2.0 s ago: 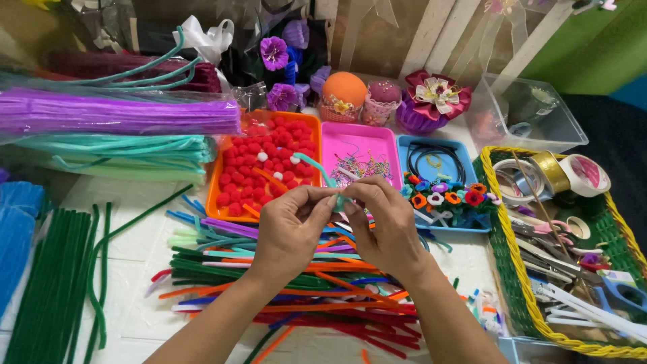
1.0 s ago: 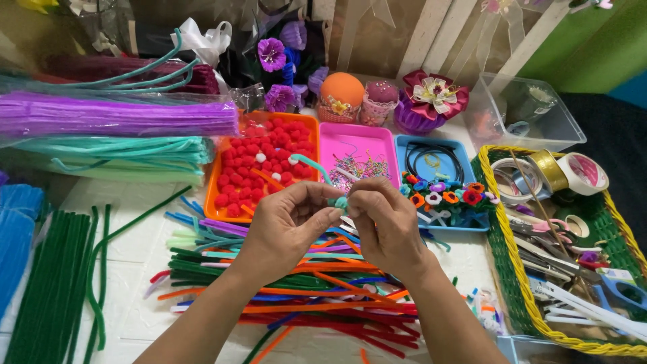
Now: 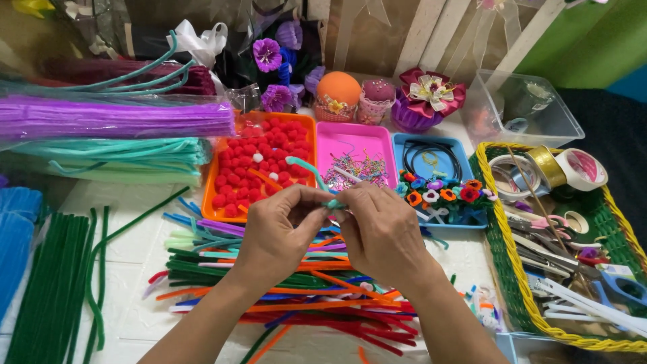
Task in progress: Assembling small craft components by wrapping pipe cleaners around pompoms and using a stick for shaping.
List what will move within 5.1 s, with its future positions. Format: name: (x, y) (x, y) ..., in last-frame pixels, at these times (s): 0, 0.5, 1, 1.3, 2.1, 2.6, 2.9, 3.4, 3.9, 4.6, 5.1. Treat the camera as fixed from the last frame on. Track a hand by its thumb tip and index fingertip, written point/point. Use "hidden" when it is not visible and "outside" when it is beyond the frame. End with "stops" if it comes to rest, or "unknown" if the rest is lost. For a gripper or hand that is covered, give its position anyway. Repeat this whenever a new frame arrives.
mint green pipe cleaner flower: (333, 203) (340, 207) (338, 223) (358, 283) (350, 247) (352, 218) (354, 203) (351, 191) (357, 192) stops
left hand: (325, 213)/(334, 199) (333, 217)/(335, 213) (341, 234)/(347, 214) (352, 287)/(363, 269) (351, 254)/(355, 240) (346, 219)/(353, 209) (351, 210)/(354, 201) (344, 182)/(351, 180) (350, 191)/(358, 173) (347, 192)/(353, 190) (343, 194)/(352, 187)
right hand: (338, 209)/(334, 204) (351, 202)/(346, 212) (345, 218)/(348, 224) (375, 271)/(347, 248) (357, 251)/(366, 266) (366, 212)/(347, 212) (358, 202)/(353, 199) (365, 187)/(357, 192) (375, 186)/(365, 189) (365, 191)/(352, 197) (372, 182)/(356, 180)

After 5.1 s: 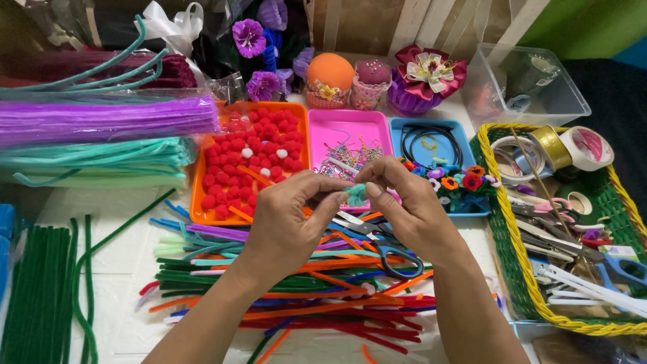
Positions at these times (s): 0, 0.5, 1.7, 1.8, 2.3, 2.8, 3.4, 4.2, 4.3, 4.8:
mint green pipe cleaner flower: (356, 193) (357, 196) (354, 189) (353, 188) (357, 193) (358, 193) (341, 196) (347, 207) (349, 201) (346, 196)
left hand: (340, 196)/(350, 187) (345, 196)/(354, 188) (342, 193)/(350, 186) (342, 192)/(348, 186) (352, 206)/(349, 192) (358, 208)/(359, 195) (339, 197)/(339, 198) (343, 205)/(346, 198) (344, 203)/(348, 194) (343, 195)/(356, 191)
right hand: (372, 181)/(354, 178) (375, 187)/(361, 191) (368, 190)/(356, 202) (366, 192)/(355, 206) (364, 194)/(364, 203) (361, 205)/(373, 212) (356, 196)/(358, 206) (365, 204)/(359, 215) (367, 201)/(365, 216) (363, 200)/(361, 211)

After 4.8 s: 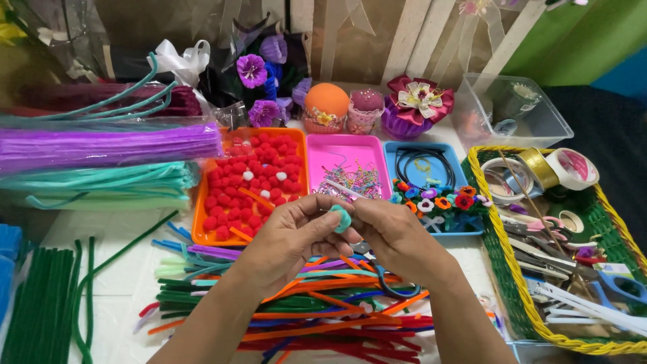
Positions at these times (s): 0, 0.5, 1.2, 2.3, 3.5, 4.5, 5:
mint green pipe cleaner flower: (341, 217) (344, 233) (315, 213) (277, 236) (322, 193) (342, 249) (342, 249)
blue pipe cleaner: hidden hidden hidden (335, 215) (351, 201) (350, 209) (339, 205)
left hand: (338, 217)/(350, 213) (342, 232)/(353, 223) (301, 205)/(320, 199) (283, 241)/(286, 227) (327, 209)/(333, 176) (341, 212)/(346, 209) (327, 203)/(334, 204)
right hand: (358, 221)/(356, 232) (358, 226)/(343, 238) (339, 210)/(330, 198) (339, 227)/(347, 242) (361, 201)/(361, 210) (366, 209)/(358, 221) (347, 216)/(345, 222)

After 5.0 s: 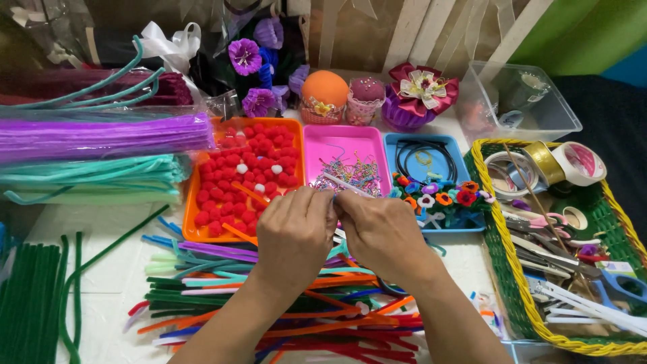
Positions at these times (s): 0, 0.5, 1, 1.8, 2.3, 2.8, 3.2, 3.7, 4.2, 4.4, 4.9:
blue pipe cleaner: (335, 200) (342, 207) (349, 215) (343, 209) (347, 241) (374, 250) (380, 284) (383, 284) (383, 286) (382, 288) (383, 280)
left hand: (322, 199)/(329, 200) (350, 213)/(349, 203) (333, 223)/(336, 214) (336, 197)/(331, 200) (348, 246)/(335, 247) (347, 216)/(341, 219) (358, 231)/(350, 235) (357, 232)/(351, 237) (357, 236)/(352, 238) (356, 236)/(352, 238) (358, 231)/(347, 239)
right hand: (342, 212)/(341, 218) (363, 211)/(353, 226) (370, 210)/(371, 229) (358, 222)/(355, 230) (375, 244)/(363, 251) (359, 156)/(353, 162) (377, 133)/(375, 127) (386, 124)/(393, 127) (339, 127)/(342, 125) (339, 125)/(348, 123) (372, 101)/(381, 102)

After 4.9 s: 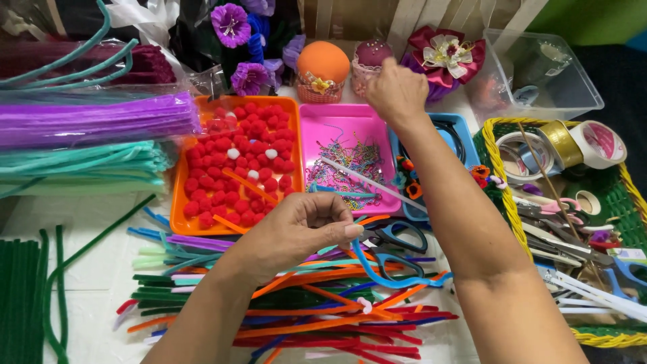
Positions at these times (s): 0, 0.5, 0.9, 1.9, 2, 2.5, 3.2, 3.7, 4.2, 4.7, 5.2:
blue pipe cleaner: (389, 282) (387, 286) (390, 281) (351, 222) (353, 220) (353, 221) (362, 223) (360, 216) (353, 211) (357, 204) (355, 212)
left hand: (362, 228)/(350, 236) (360, 225)/(348, 234) (363, 230)/(353, 235) (331, 194)/(331, 195) (328, 190)/(326, 192) (346, 219)/(344, 218) (354, 219)/(354, 218) (351, 213)/(346, 215) (351, 203)/(352, 210) (350, 198)/(355, 191) (351, 212)/(355, 215)
right hand: (377, 76)/(386, 77) (366, 58)/(381, 45) (312, 92)/(315, 81) (312, 164)/(304, 168) (327, 175)/(313, 183) (363, 227)/(349, 229) (380, 222)/(377, 236) (381, 221)/(373, 236) (364, 214)/(358, 235) (372, 206)/(365, 225) (367, 217)/(361, 235)

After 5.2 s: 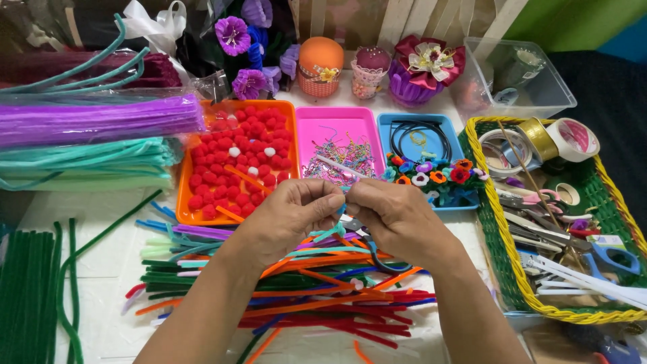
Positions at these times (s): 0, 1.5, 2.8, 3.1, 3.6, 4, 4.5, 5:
mint green pipe cleaner flower: (334, 231) (334, 231) (347, 221) (351, 189) (352, 188) (349, 184) (344, 181) (342, 178)
blue pipe cleaner: (345, 197) (339, 185) (378, 154) (375, 165) (368, 164) (367, 174) (356, 181) (363, 169)
left hand: (342, 198)/(345, 202) (333, 179)/(343, 172) (336, 224)/(337, 220) (336, 195)/(344, 188) (342, 190)/(351, 179) (346, 182)/(351, 176) (343, 178)/(346, 170) (335, 178)/(341, 159)
right hand: (356, 200)/(351, 217) (348, 192)/(340, 202) (387, 165)/(383, 176) (381, 175)/(376, 190) (368, 180)/(363, 190) (361, 180)/(354, 187) (351, 186)/(340, 189) (373, 177)/(360, 188)

